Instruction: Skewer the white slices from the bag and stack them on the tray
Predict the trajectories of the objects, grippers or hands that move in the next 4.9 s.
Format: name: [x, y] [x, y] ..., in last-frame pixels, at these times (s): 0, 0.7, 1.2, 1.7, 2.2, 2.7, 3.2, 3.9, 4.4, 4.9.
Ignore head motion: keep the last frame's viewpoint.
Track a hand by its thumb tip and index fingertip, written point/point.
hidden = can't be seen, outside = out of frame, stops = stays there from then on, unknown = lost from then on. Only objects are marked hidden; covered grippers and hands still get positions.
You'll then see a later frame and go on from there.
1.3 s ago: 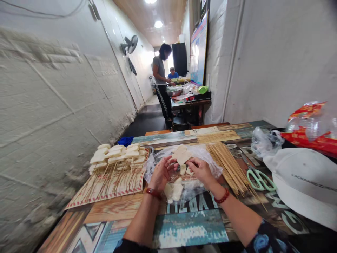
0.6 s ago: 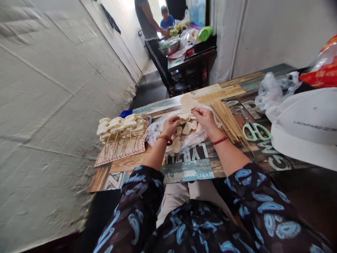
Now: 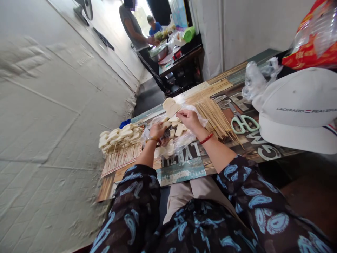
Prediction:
bamboo skewer with white slices: [173, 109] [167, 113] [161, 127] [163, 139] stops
white oval slice: [165, 125] [159, 126] [152, 131] [146, 133] stops
left hand: [166, 127]/[166, 125] [161, 129]/[161, 126] [149, 130]/[151, 128] [142, 131]/[147, 129] [145, 131]/[148, 129] [144, 131]/[147, 129] [143, 131]/[147, 129] [142, 132]/[147, 129] [143, 132]/[149, 128] [144, 132]/[151, 129]
right hand: [177, 115]/[176, 117] [173, 118]/[172, 121] [165, 131]/[166, 133] [167, 143]/[168, 144] stops

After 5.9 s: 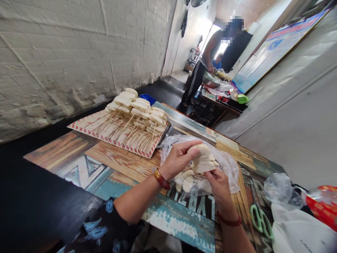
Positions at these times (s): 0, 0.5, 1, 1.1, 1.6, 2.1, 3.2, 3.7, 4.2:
bamboo skewer with white slices: [204, 164] [206, 166] [205, 167] [205, 167] [203, 166] [191, 158] [190, 161] [188, 158] [199, 151]
white oval slice: [201, 151] [201, 153] [202, 154] [202, 153] [200, 153] [186, 143] [187, 144] [185, 141] [194, 134]
left hand: [200, 150]/[204, 143] [201, 152]/[206, 148] [201, 153]/[206, 151] [201, 153]/[206, 151] [201, 150]/[203, 149] [192, 142]/[191, 141] [193, 144]/[194, 145] [190, 143]/[191, 143] [185, 140]/[189, 143]
right hand: [203, 171]/[200, 170] [204, 172]/[201, 170] [203, 173]/[201, 168] [203, 173]/[201, 169] [201, 173]/[199, 170] [201, 172]/[199, 173] [195, 174]/[192, 173] [195, 175]/[193, 177] [204, 170]/[201, 169]

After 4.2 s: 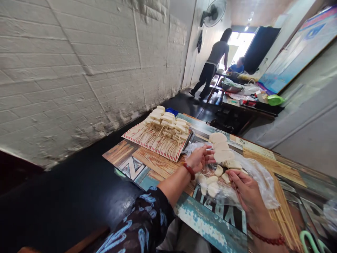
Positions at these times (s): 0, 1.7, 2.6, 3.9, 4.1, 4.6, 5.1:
bamboo skewer with white slices: [223, 155] [179, 119] stops
white oval slice: [217, 138] [180, 114] stops
thin bamboo skewer: hidden hidden [282, 186] [292, 173] [273, 156] [225, 162] [223, 158]
left hand: [209, 143]/[212, 147] [217, 150]/[217, 151] [224, 154]/[219, 157] [221, 152]/[218, 154] [223, 153]/[219, 155] [225, 156]/[220, 159] [223, 153]/[217, 161]
right hand: [229, 172]/[227, 172] [218, 157]/[214, 162] [284, 191]/[282, 188] [303, 176]/[295, 177] [276, 161]/[269, 158] [226, 165]/[224, 167] [225, 163]/[221, 163]

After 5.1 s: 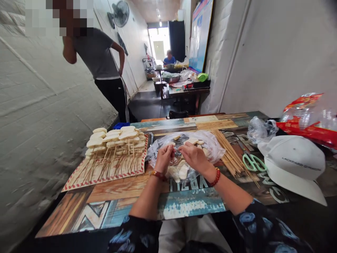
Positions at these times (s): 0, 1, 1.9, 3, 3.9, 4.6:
thin bamboo skewer: [179, 148] [201, 138] [194, 141] [189, 147] [190, 142] [191, 144]
left hand: [175, 145]/[176, 153] [184, 144]/[184, 143] [166, 149]/[167, 146] [170, 153]/[169, 147] [168, 152]/[168, 145] [169, 155]/[171, 146]
right hand: [181, 151]/[180, 153] [207, 140]/[202, 140] [199, 145]/[194, 145] [196, 149]/[189, 148] stops

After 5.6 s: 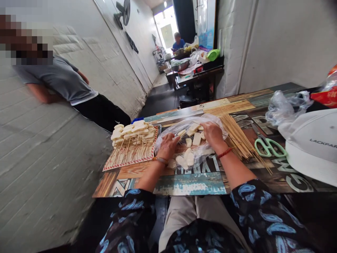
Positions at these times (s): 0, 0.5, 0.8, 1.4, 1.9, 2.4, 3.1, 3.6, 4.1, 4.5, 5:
thin bamboo skewer: [200, 124] [198, 124] [198, 125] [191, 127] [190, 132] [184, 138] [182, 143] stops
white oval slice: hidden hidden [187, 129] [183, 135] [183, 137] [173, 132] stops
left hand: [174, 144]/[180, 138] [191, 134]/[188, 132] [189, 132]/[188, 129] [185, 138]/[180, 132] [185, 138]/[185, 135] [173, 131]/[177, 131] stops
right hand: [204, 127]/[200, 126] [201, 128]/[198, 127] [200, 128]/[197, 127] [194, 129]/[191, 127] [190, 134]/[189, 130] [187, 139]/[183, 141] [184, 144]/[182, 146] stops

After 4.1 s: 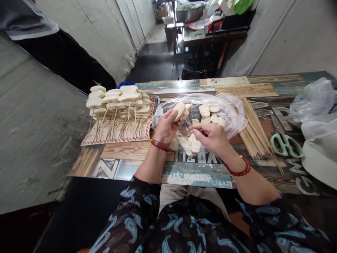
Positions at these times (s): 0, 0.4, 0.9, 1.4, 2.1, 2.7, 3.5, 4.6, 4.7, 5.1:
white oval slice: [179, 111] [180, 111] [179, 111] [182, 112] [182, 112] [183, 114] [184, 116] [181, 118] [182, 119] [186, 115]
left hand: [181, 109]/[180, 109] [181, 110]/[179, 108] [181, 110]/[179, 109] [183, 112]/[182, 107] [177, 110]/[179, 105] [180, 115]/[182, 110] [182, 117]/[182, 108] [178, 116]/[178, 113] [179, 116]/[175, 108] [183, 113]/[176, 102]
right hand: [194, 130]/[188, 130] [195, 130]/[188, 130] [195, 130]/[188, 131] [195, 129]/[189, 129] [194, 128]/[189, 128] [195, 128]/[191, 128] [197, 127]/[193, 126] [192, 131]/[190, 128] [191, 130]/[190, 127] [193, 125]/[196, 123]

